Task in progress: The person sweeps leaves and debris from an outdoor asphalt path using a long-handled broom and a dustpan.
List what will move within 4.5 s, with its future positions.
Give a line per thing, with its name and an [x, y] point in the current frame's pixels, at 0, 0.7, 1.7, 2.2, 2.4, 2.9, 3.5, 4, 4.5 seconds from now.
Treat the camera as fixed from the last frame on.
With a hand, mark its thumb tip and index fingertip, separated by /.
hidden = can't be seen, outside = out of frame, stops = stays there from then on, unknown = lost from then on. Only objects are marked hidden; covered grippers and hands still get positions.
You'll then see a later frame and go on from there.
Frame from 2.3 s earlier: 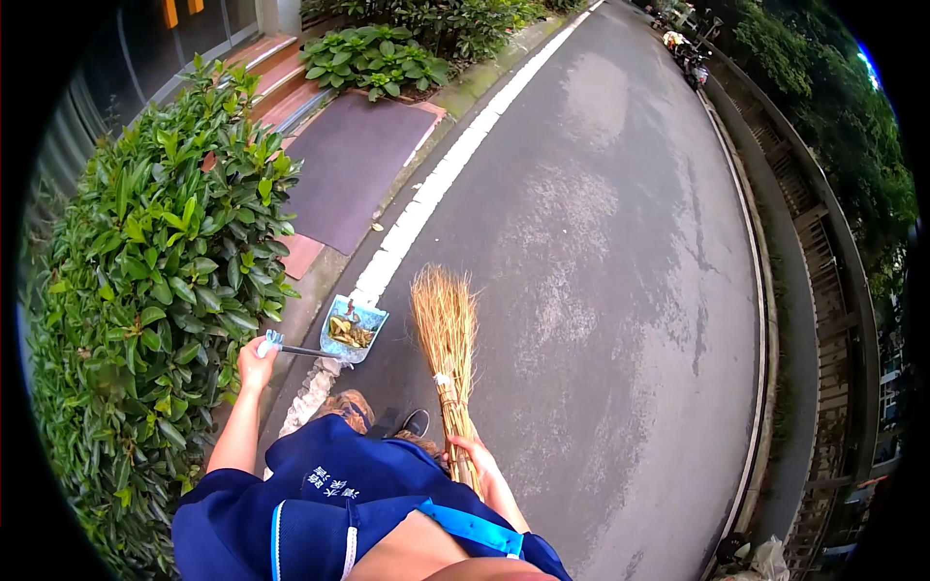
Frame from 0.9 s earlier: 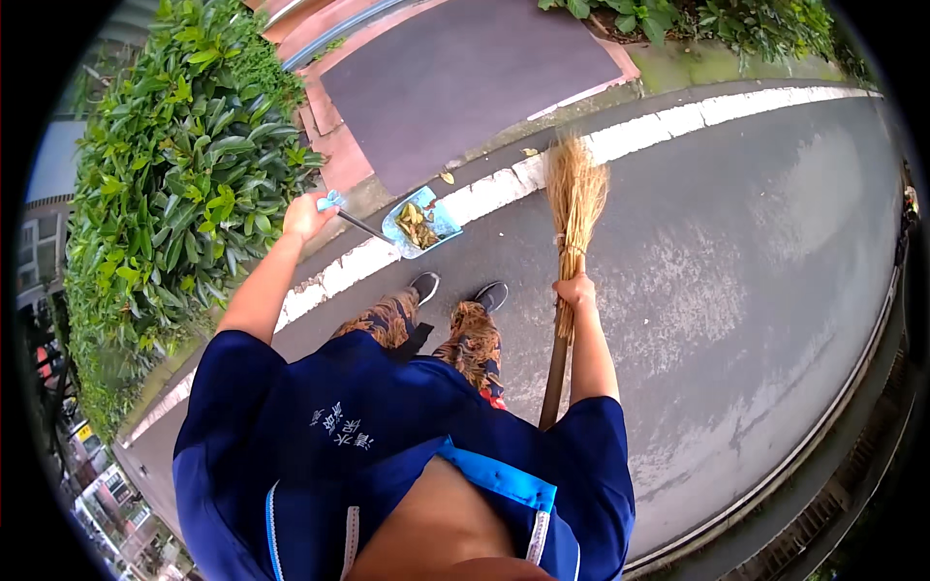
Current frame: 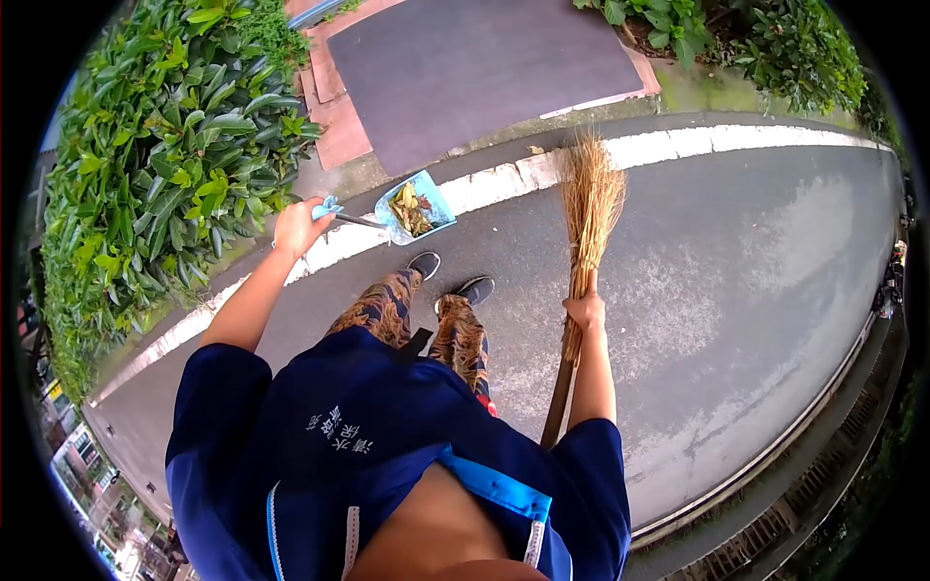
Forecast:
straw broom with wooden handle: [586, 254] [532, 269] [651, 325] [706, 306] [725, 304] [750, 294] [778, 290] [771, 229] [804, 225]
light blue long-handled dustpan: [411, 211] [412, 203] [636, 221] [732, 212] [745, 200] [775, 187] [795, 173] [798, 157] [805, 152]
left hand: [332, 216]/[323, 204] [330, 220]/[323, 210] [565, 174]/[566, 149] [688, 164]/[689, 146] [711, 162]/[714, 146] [761, 146]/[764, 136] [791, 133]/[791, 124] [796, 122]/[796, 116] [801, 121]/[800, 116]
right hand: [567, 306]/[595, 272] [517, 345]/[543, 302] [598, 384]/[628, 365] [670, 347]/[680, 343] [698, 338]/[702, 339] [729, 314]/[731, 318] [765, 302]/[767, 308] [765, 246]/[766, 250] [806, 256]/[804, 257]

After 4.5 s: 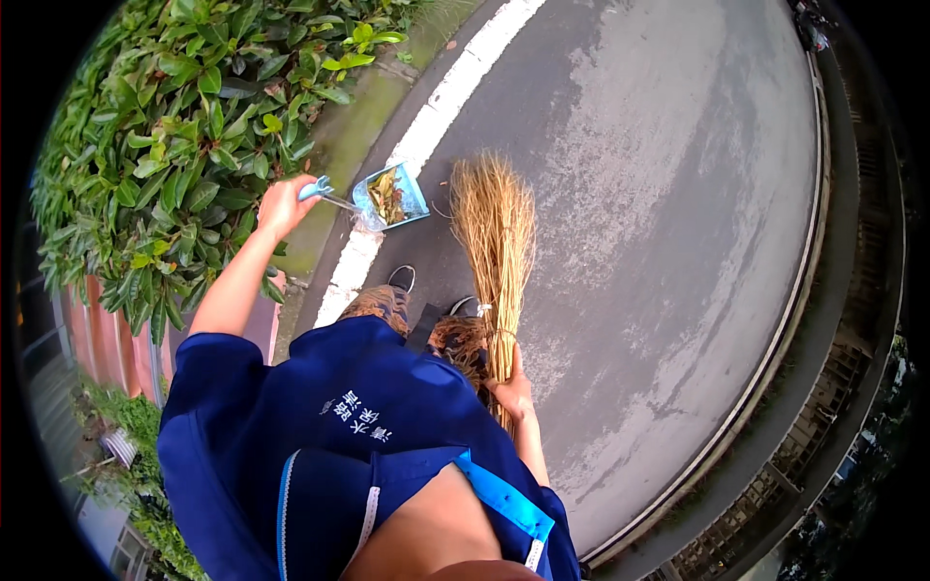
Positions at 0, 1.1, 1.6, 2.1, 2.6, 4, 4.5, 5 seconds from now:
straw broom with wooden handle: [500, 283] [547, 207] [590, 104] [547, 68] [578, 52] [539, 41] [544, 118] [569, 71]
light blue long-handled dustpan: [388, 199] [434, 148] [448, 83] [463, 54] [458, 50] [492, 123] [503, 176] [475, 104]
left hand: [316, 200]/[315, 182] [351, 183]/[348, 169] [369, 124]/[361, 111] [388, 75]/[377, 68] [386, 74]/[372, 69] [505, 211]/[487, 209] [505, 260]/[490, 263] [487, 214]/[472, 206]
right hand: [489, 382]/[520, 344] [595, 297]/[603, 257] [611, 164]/[622, 131] [595, 100]/[575, 73] [631, 97]/[614, 67] [627, 58]/[593, 31] [623, 99]/[582, 85] [665, 112]/[643, 84]

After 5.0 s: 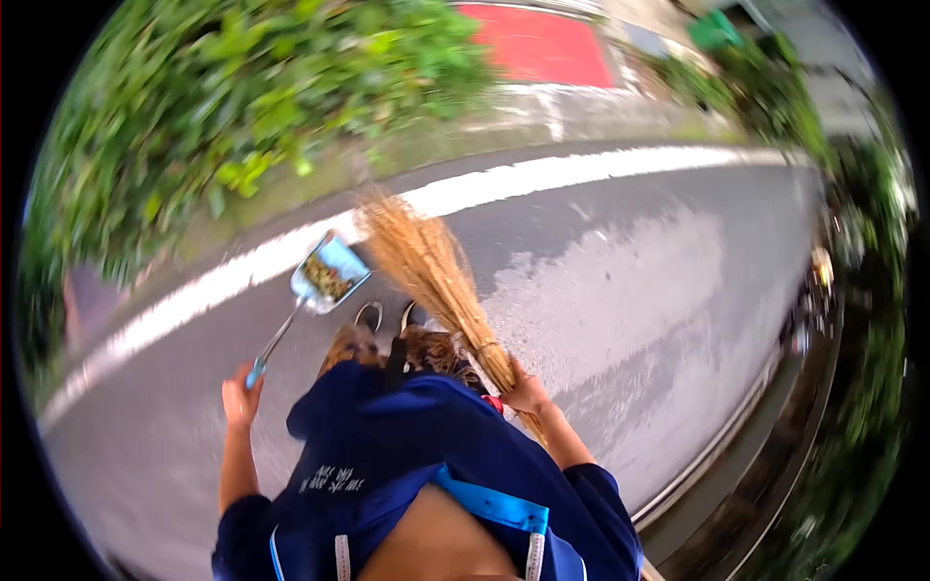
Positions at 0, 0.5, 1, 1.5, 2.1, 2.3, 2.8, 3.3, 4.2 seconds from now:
straw broom with wooden handle: [450, 298] [540, 321] [636, 310] [683, 302] [725, 291] [737, 288] [752, 265] [764, 260] [780, 242]
light blue long-handled dustpan: [328, 276] [491, 214] [605, 210] [657, 208] [699, 212] [708, 208] [728, 207] [743, 206] [761, 197]
left hand: [258, 377]/[252, 362] [380, 224]/[377, 205] [549, 167]/[547, 146] [632, 176]/[632, 164] [694, 176]/[692, 166] [703, 174]/[701, 164] [724, 189]/[722, 181] [741, 183]/[739, 176] [760, 187]/[759, 180]
right hand: [501, 399]/[513, 356] [512, 395]/[516, 380] [609, 360]/[599, 355] [669, 329]/[661, 327] [716, 311]/[710, 307] [730, 305]/[724, 302] [750, 283]/[745, 282] [763, 277]/[758, 270] [782, 257]/[778, 256]

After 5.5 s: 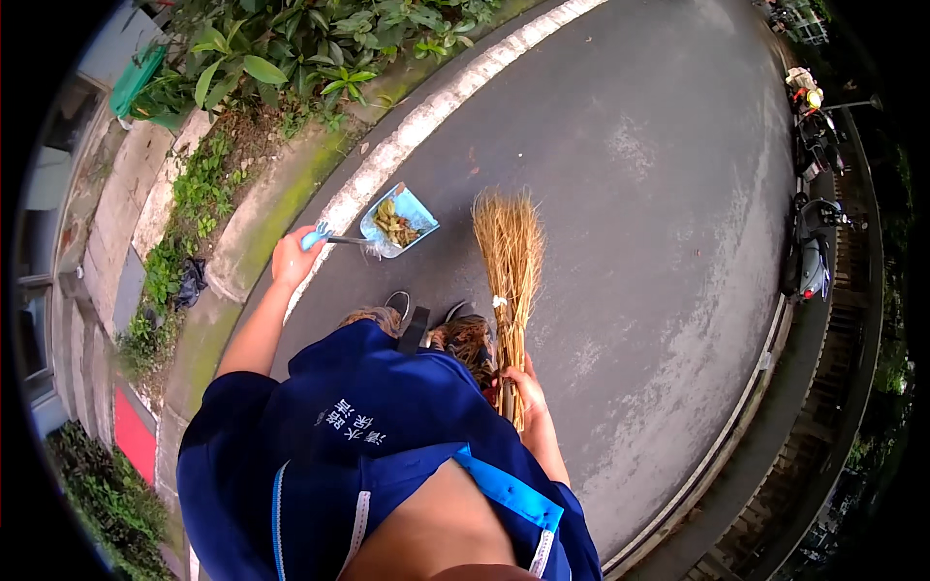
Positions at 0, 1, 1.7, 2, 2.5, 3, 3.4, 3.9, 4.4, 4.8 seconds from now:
straw broom with wooden handle: [510, 298] [531, 211] [534, 193] [543, 172] [497, 169] [456, 181] [466, 176] [542, 155] [595, 108] [650, 94]
light blue long-handled dustpan: [397, 222] [462, 128] [438, 125] [408, 137] [362, 150] [359, 145] [346, 151] [410, 104] [513, 66] [566, 50]
left hand: [321, 244]/[311, 233] [406, 111]/[401, 102] [365, 149]/[359, 141] [326, 168]/[315, 162] [285, 167]/[275, 163] [282, 149]/[272, 147] [278, 172]/[270, 168] [327, 131]/[323, 123] [427, 39]/[420, 39] [501, 16]/[496, 15]
right hand: [505, 373]/[518, 350] [561, 300]/[569, 265] [577, 287]/[583, 238] [556, 227]/[568, 191] [545, 239]/[543, 196] [487, 221]/[484, 179] [561, 251]/[542, 203] [546, 229]/[551, 212] [596, 145]/[591, 145] [647, 108]/[642, 114]

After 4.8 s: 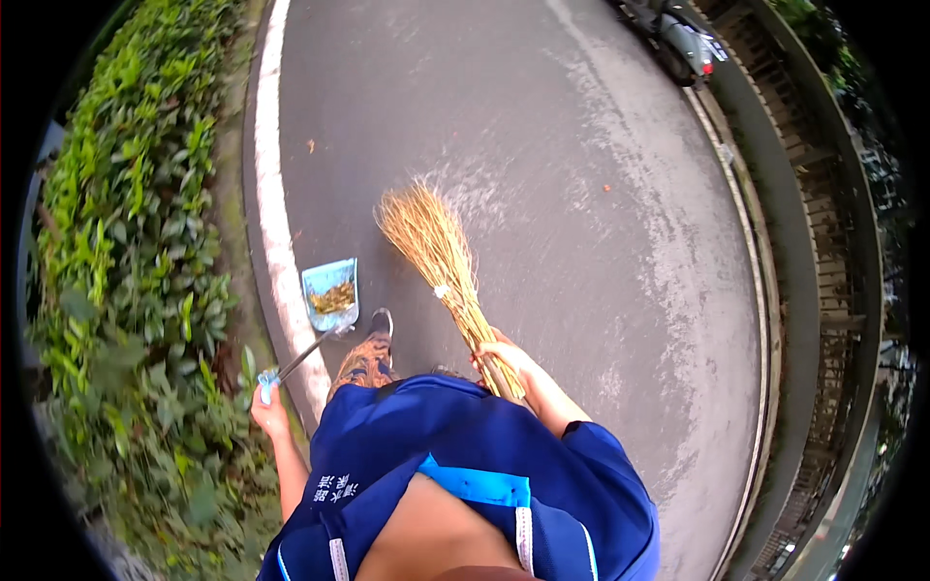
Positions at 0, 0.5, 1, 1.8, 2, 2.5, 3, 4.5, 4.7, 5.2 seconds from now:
straw broom with wooden handle: [455, 288] [568, 233] [636, 227] [462, 80] [451, 61] [437, 70] [388, 130] [303, 124] [302, 71] [346, 69]
light blue long-handled dustpan: [331, 295] [349, 222] [377, 197] [384, 172] [372, 173] [371, 179] [393, 210] [389, 231] [388, 226] [347, 174]
small reddish-brown leaf: [606, 187] [606, 187] [606, 187] [392, 103] [335, 91] stops
left hand: [271, 383]/[265, 379] [281, 268]/[273, 266] [270, 226]/[265, 231] [318, 226]/[309, 236] [324, 242]/[316, 256] [376, 236]/[374, 257] [448, 247]/[456, 268] [474, 246]/[484, 255] [460, 248]/[471, 258] [386, 202]/[395, 218]
right hand: [477, 354]/[472, 331] [550, 306]/[555, 304] [626, 260]/[623, 262] [496, 119]/[488, 120] [492, 95]/[483, 95] [482, 82]/[475, 83] [434, 111]/[406, 119] [336, 105]/[316, 114] [333, 63]/[316, 64] [396, 50]/[369, 57]

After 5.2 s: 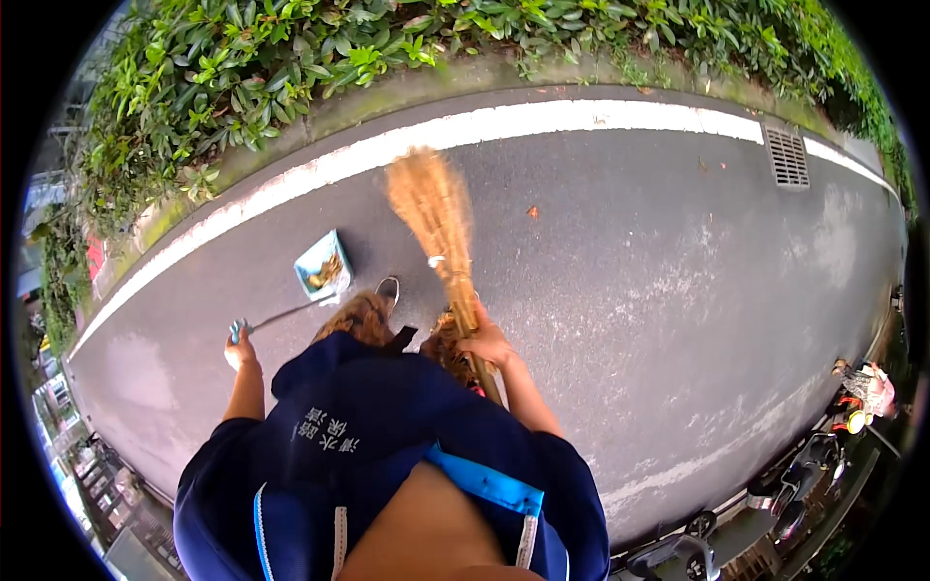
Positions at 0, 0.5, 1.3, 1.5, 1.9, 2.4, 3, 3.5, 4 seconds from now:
straw broom with wooden handle: [452, 264] [561, 243] [615, 165] [682, 173] [676, 159] [738, 156] [738, 173] [775, 183] [684, 202]
light blue long-handled dustpan: [324, 269] [381, 180] [475, 128] [500, 132] [585, 119] [648, 96] [652, 108] [643, 168] [666, 222]
left hand: [243, 327]/[238, 332] [277, 247]/[272, 252] [373, 161]/[354, 164] [396, 145]/[376, 148] [507, 99]/[486, 97] [585, 68]/[568, 68] [610, 92]/[588, 87] [603, 179]/[580, 181] [653, 304]/[642, 302]
right hand: [464, 343]/[481, 296] [555, 323]/[581, 282] [619, 218]/[631, 193] [673, 219]/[686, 197] [681, 223]/[685, 194] [740, 192]/[742, 180] [742, 209]/[737, 193] [776, 229]/[777, 208] [717, 255]/[700, 216]

